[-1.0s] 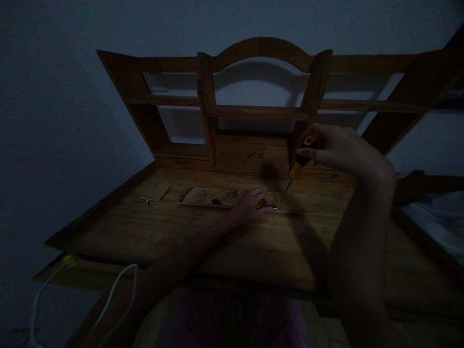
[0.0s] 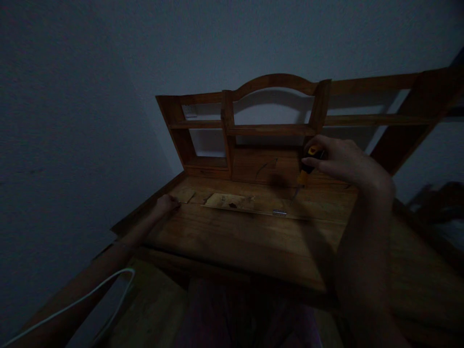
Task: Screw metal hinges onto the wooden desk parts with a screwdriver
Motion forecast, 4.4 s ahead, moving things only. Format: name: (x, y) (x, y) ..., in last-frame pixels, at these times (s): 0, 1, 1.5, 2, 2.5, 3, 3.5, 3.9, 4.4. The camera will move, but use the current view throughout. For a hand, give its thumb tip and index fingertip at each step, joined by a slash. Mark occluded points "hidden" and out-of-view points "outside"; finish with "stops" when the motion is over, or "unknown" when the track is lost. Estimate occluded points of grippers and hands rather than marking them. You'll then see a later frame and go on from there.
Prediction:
black and yellow screwdriver: (307, 169) (315, 160) (310, 165) (299, 171) stops
left hand: (184, 201)/(177, 205) (288, 208)/(284, 206) (289, 209)/(286, 209) (287, 211)/(287, 205) (287, 212)/(285, 209) stops
right hand: (305, 160)/(306, 153) (318, 148)/(314, 133) (313, 152)/(306, 140) (299, 161)/(295, 150) (296, 161)/(291, 151) (297, 161)/(294, 152) (303, 158)/(299, 149) (296, 161)/(292, 151) (299, 160)/(295, 150)

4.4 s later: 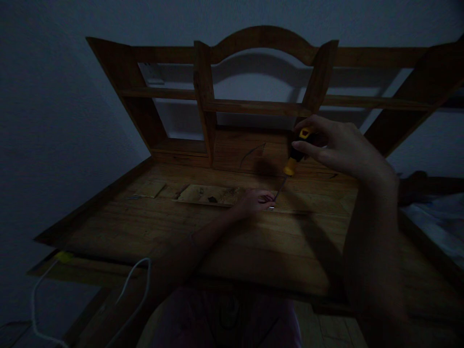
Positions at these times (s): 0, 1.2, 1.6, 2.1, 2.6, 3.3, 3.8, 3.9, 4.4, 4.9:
black and yellow screwdriver: (294, 161) (289, 164) (285, 165) stops
right hand: (296, 146)/(291, 132) (285, 149)/(282, 136) (285, 149)/(279, 133) (285, 144)/(276, 136) (282, 146)/(276, 135) (282, 144)/(278, 141) (282, 150)/(277, 136) (281, 151)/(276, 136) (280, 148)/(275, 134) (282, 147)/(276, 134)

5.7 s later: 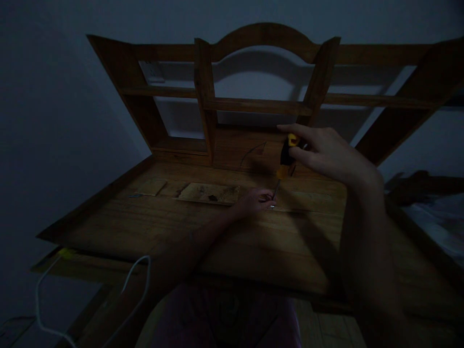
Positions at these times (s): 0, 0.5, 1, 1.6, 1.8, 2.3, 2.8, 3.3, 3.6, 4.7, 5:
right hand: (288, 149)/(277, 128) (281, 148)/(281, 141) (283, 149)/(275, 134) (285, 149)/(282, 133) (290, 151)/(281, 130) (282, 148)/(279, 135) (281, 148)/(278, 133) (282, 147)/(278, 136) (284, 150)/(277, 129) (285, 153)/(280, 132) (280, 154)/(280, 134)

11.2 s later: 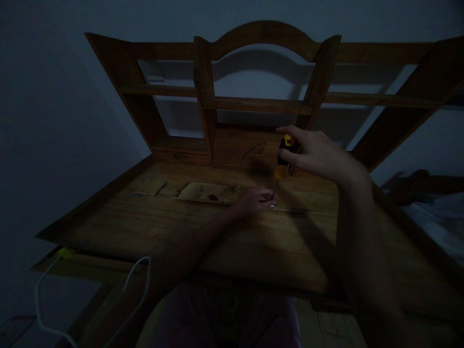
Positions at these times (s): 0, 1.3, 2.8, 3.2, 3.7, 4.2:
right hand: (278, 151)/(275, 134) (281, 151)/(274, 135) (282, 151)/(278, 138) (278, 149)/(281, 142) (277, 151)/(274, 139) (280, 155)/(274, 136)

